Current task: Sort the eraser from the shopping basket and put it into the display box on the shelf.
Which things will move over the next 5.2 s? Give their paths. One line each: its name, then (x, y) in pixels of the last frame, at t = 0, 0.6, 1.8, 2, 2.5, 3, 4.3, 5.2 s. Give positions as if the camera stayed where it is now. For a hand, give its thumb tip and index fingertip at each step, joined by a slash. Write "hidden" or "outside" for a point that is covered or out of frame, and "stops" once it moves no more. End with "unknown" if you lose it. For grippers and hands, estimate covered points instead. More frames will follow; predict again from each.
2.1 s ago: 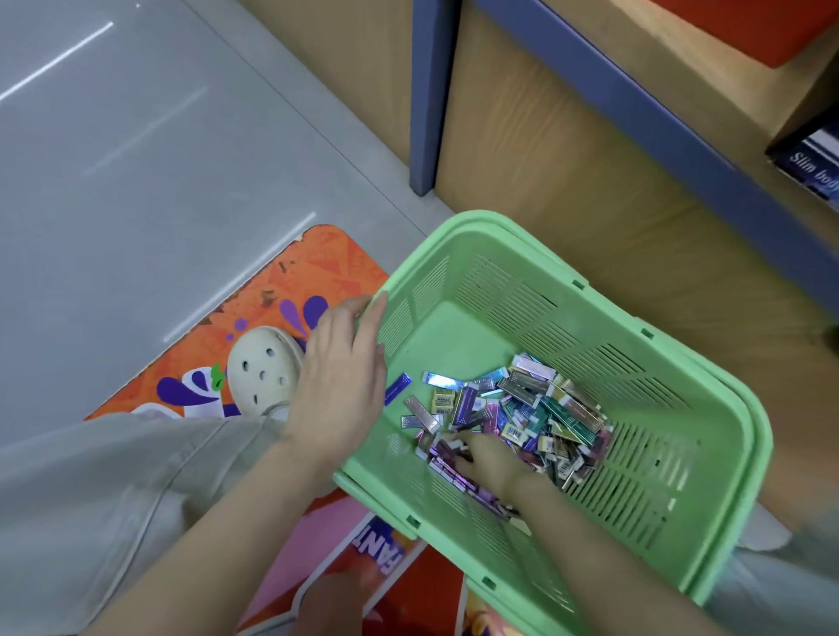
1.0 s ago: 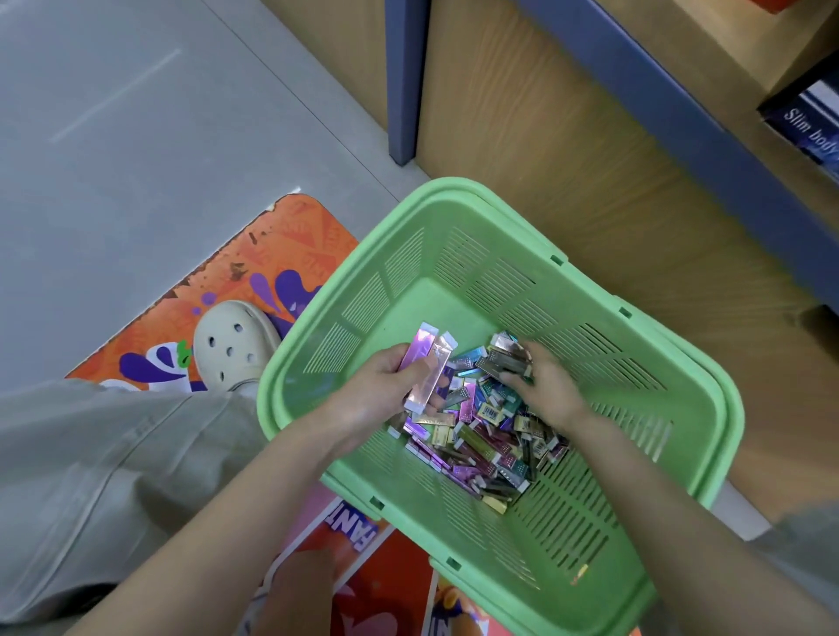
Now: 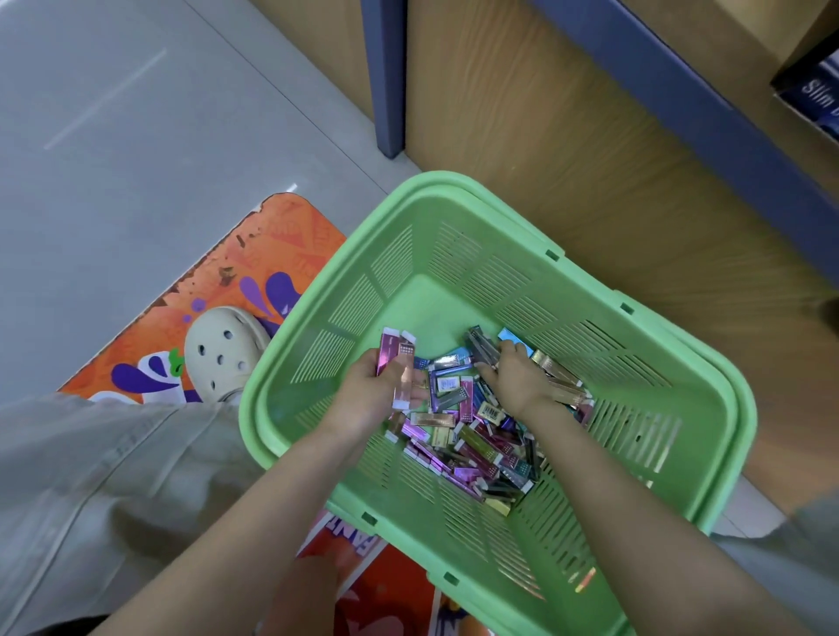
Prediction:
pink metallic eraser: (387, 353) (403, 328) (416, 358) (415, 354) (563, 336) outside outside outside
rose gold eraser: (404, 370) hidden hidden hidden hidden hidden outside outside
copper metallic eraser: hidden hidden (519, 363) (517, 335) (685, 467) hidden hidden hidden
left hand: (400, 353)/(408, 354) (437, 328)/(427, 324) (439, 367)/(440, 372) (455, 366)/(452, 374) (654, 392)/(631, 378) outside outside outside
right hand: (479, 360)/(499, 348) (414, 388)/(408, 347) (526, 340)/(526, 330) (553, 320)/(551, 309) (672, 515)/(657, 434) unknown

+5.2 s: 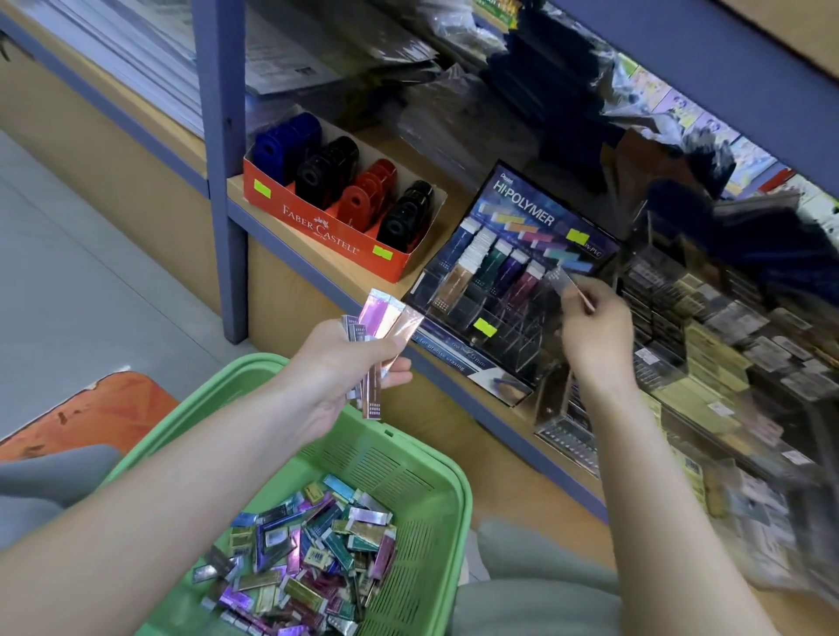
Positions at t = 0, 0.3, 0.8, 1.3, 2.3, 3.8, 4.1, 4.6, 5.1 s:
pink metallic eraser: (372, 315) (382, 318) (387, 321) (385, 321) (403, 321) (374, 292) (376, 294) (371, 291) (395, 299)
rose gold eraser: (400, 334) (407, 336) (412, 341) (410, 338) (431, 355) (470, 262) (456, 275) (451, 279) (451, 279)
silver metallic eraser: (570, 288) (569, 288) (563, 275) (553, 278) (539, 288) stops
bronze metallic eraser: hidden hidden hidden hidden (419, 325) (408, 314) (411, 315) (407, 312) (426, 322)
left hand: (409, 342)/(397, 336) (415, 348)/(405, 338) (421, 351)/(414, 341) (419, 350)/(412, 339) (435, 352)/(437, 337) (399, 306)/(399, 308) (402, 305)/(402, 309) (397, 307)/(401, 310) (429, 318)/(427, 329)
right hand: (568, 276)/(554, 274) (565, 282)/(566, 278) (571, 276)/(570, 261) (550, 286)/(558, 264) (432, 339)/(432, 327) (477, 255)/(474, 245) (465, 264)/(457, 234) (462, 263)/(457, 270) (439, 313)/(432, 318)

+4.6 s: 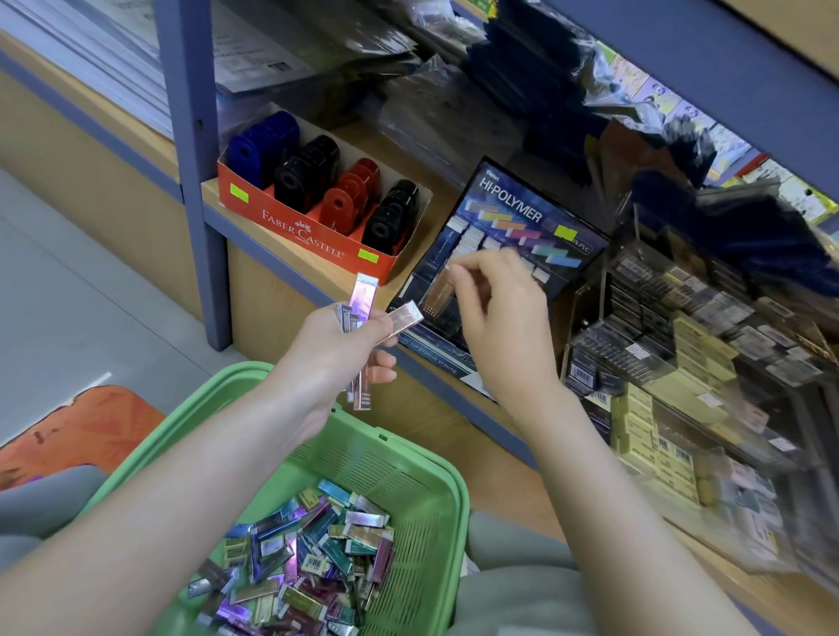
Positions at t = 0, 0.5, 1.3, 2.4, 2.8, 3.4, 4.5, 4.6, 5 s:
pink metallic eraser: (362, 299) (387, 308) (391, 306) (396, 311) (408, 318) (542, 259) (522, 281) stops
bronze metallic eraser: (400, 320) (420, 331) (539, 261) (477, 267) stops
copper metallic eraser: hidden hidden hidden hidden hidden hidden (410, 347) (406, 345) (417, 310)
left hand: (389, 315)/(393, 317) (423, 326)/(421, 337) (416, 313)/(394, 348) (397, 316)/(398, 329) (415, 319)/(415, 321) (391, 338)/(388, 322) (393, 316)/(395, 315) (389, 314)/(390, 313) (395, 311)/(398, 309)
right hand: (454, 268)/(449, 274) (433, 321)/(426, 326) (555, 254)/(551, 247) (500, 256)/(491, 247) (425, 318)/(420, 313) (570, 248)/(566, 248) (478, 268)/(473, 280) (427, 309)/(426, 320) (433, 302)/(427, 309)

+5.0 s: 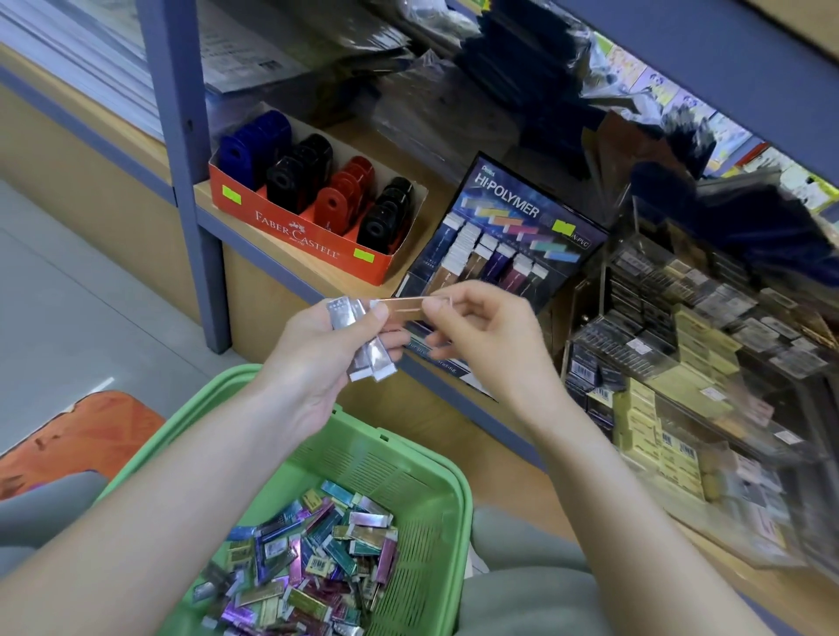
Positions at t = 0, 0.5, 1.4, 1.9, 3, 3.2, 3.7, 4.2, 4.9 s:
copper metallic eraser: (409, 308) (493, 260) (487, 265) stops
silver metallic eraser: (374, 350) (376, 361) (398, 333) (412, 305) (544, 273) (536, 278) (532, 291) (532, 291) hidden
silver metallic eraser: (349, 337) (350, 342) (339, 342) (337, 337) (424, 333) (417, 339) (414, 329) (473, 364) (578, 281)
left hand: (387, 310)/(391, 308) (383, 324)/(385, 320) (383, 309)/(377, 304) (395, 297)/(391, 304) (421, 347)/(430, 341) (418, 346)/(426, 334) (411, 317)/(397, 294) (418, 354)/(445, 330) (449, 297)/(468, 255)
right hand: (425, 300)/(419, 307) (512, 249)/(507, 243) (463, 271)/(455, 275) (422, 295)/(418, 294) (551, 275)/(543, 254) (541, 279)/(543, 262) (402, 363)/(400, 333) (447, 339)/(453, 331) (553, 274)/(552, 269)

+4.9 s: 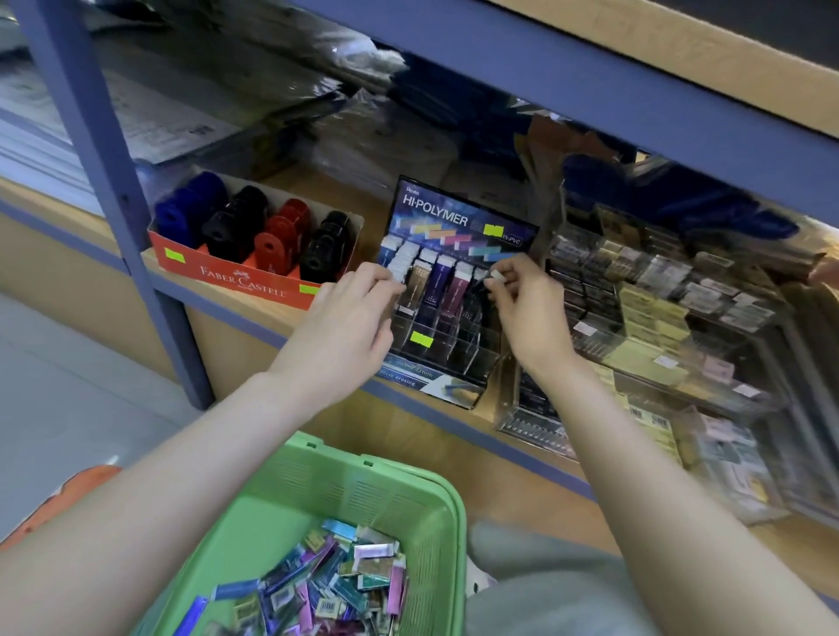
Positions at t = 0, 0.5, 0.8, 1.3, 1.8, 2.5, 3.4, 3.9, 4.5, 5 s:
silver metallic eraser: (492, 281) (479, 291) stops
bunch of colorful metallic erasers: hidden hidden hidden hidden hidden hidden (206, 575) (210, 565) (226, 572) (214, 585)
left hand: (390, 314)/(404, 272) (392, 312)/(408, 263) (385, 322)/(404, 269) (235, 483)/(248, 454) (129, 558)/(115, 494) (122, 559)/(112, 508) (204, 540)/(222, 544) (221, 551)/(222, 577) (239, 559)/(238, 576) (227, 569)/(228, 572)
right hand: (492, 277)/(491, 272) (484, 286)/(485, 270) (486, 282)/(485, 259) (371, 466)/(360, 442) (303, 607)/(307, 578) outside (238, 552)/(230, 554) (323, 562)/(341, 526) (351, 597)/(364, 572) (277, 559)/(285, 576)

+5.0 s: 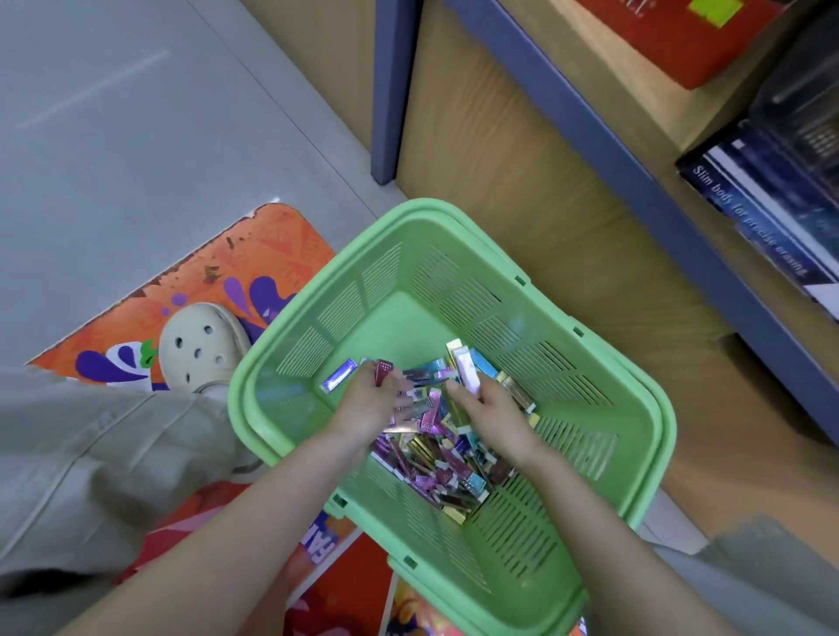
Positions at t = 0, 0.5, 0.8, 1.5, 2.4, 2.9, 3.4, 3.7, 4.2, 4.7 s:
copper metallic eraser: (467, 370) (463, 367) (534, 363) outside outside outside outside outside hidden hidden
gold metallic eraser: hidden (439, 403) (500, 361) (779, 239) outside outside outside outside outside outside
bunch of colorful metallic erasers: (387, 376) (418, 388) (472, 403) (675, 287) (738, 234) (736, 195) (739, 228) (721, 233) (734, 227) (743, 202)
left hand: (399, 367)/(402, 372) (419, 362)/(445, 375) (510, 358)/(510, 380) (817, 247)/(777, 245) outside/(834, 196) outside outside/(828, 210) (838, 233)/(793, 224) outside/(819, 201) outside
right hand: (444, 379)/(444, 394) (454, 369)/(442, 383) (527, 364)/(521, 366) outside outside outside outside outside outside outside

